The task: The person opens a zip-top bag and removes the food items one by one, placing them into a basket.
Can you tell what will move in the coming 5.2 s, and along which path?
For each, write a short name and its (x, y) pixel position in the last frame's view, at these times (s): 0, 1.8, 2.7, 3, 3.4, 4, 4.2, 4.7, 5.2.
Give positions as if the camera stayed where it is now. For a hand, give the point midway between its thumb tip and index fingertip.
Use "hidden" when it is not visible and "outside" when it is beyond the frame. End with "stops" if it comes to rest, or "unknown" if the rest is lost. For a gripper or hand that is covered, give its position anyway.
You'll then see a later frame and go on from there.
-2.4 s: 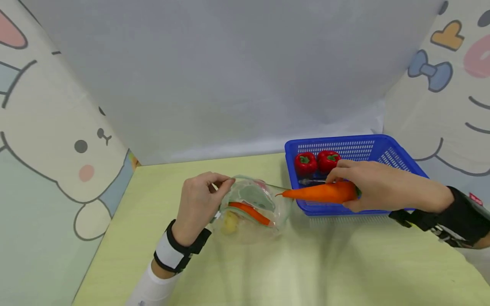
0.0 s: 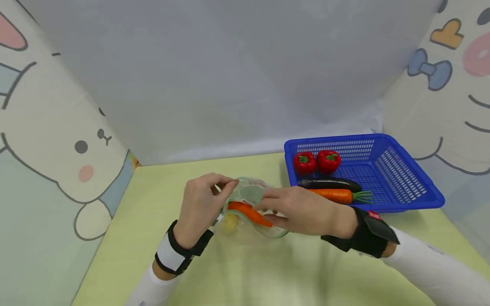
yellow potato: (230, 223) hidden (272, 205) (302, 187) (322, 178) (312, 193) (313, 196) (319, 200) (319, 200)
right hand: (265, 216) (226, 213) (276, 212) (303, 195) (323, 188) (313, 199) (312, 199) (307, 190) (269, 210)

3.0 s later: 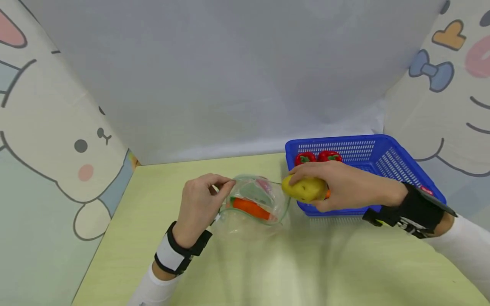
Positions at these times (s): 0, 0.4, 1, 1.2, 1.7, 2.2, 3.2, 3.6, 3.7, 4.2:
yellow potato: (305, 188) (325, 179) (314, 194) (315, 197) (322, 201) stops
orange carrot with green leaves: (250, 208) (250, 208) (250, 208) (250, 208) (250, 208) (250, 208) (242, 207) stops
left hand: (238, 185) (238, 184) (239, 186) (239, 185) (240, 185) (241, 186) (246, 190) stops
right hand: (305, 195) (325, 189) (314, 199) (313, 200) (309, 190) (271, 211) (252, 210) (248, 207) (251, 209) (253, 209)

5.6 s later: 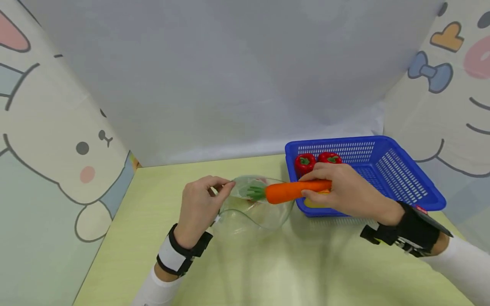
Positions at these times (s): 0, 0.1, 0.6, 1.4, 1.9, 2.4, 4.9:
clear zip-top bag with green print: (252, 209) (251, 207) (250, 207) (252, 205) (254, 206) (257, 206) (252, 194)
orange carrot with green leaves: (292, 190) (301, 189) (344, 185) (337, 180) stops
left hand: (238, 185) (237, 185) (233, 184) (233, 182) (235, 183) (239, 185) (256, 205)
right hand: (306, 191) (315, 189) (359, 181) (348, 178) (349, 180) (321, 180) unknown

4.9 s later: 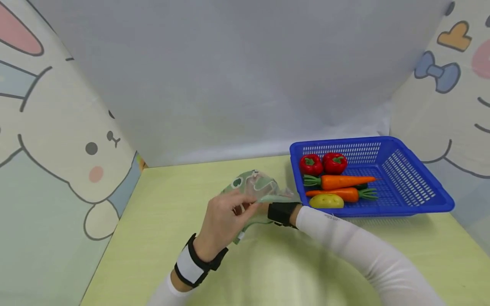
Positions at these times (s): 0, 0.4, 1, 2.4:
clear zip-top bag with green print: (256, 194) (251, 178) (250, 178) (248, 175)
red bell pepper: hidden (244, 184) (263, 218) (365, 159)
left hand: (261, 205) (252, 204) (243, 200) (240, 204)

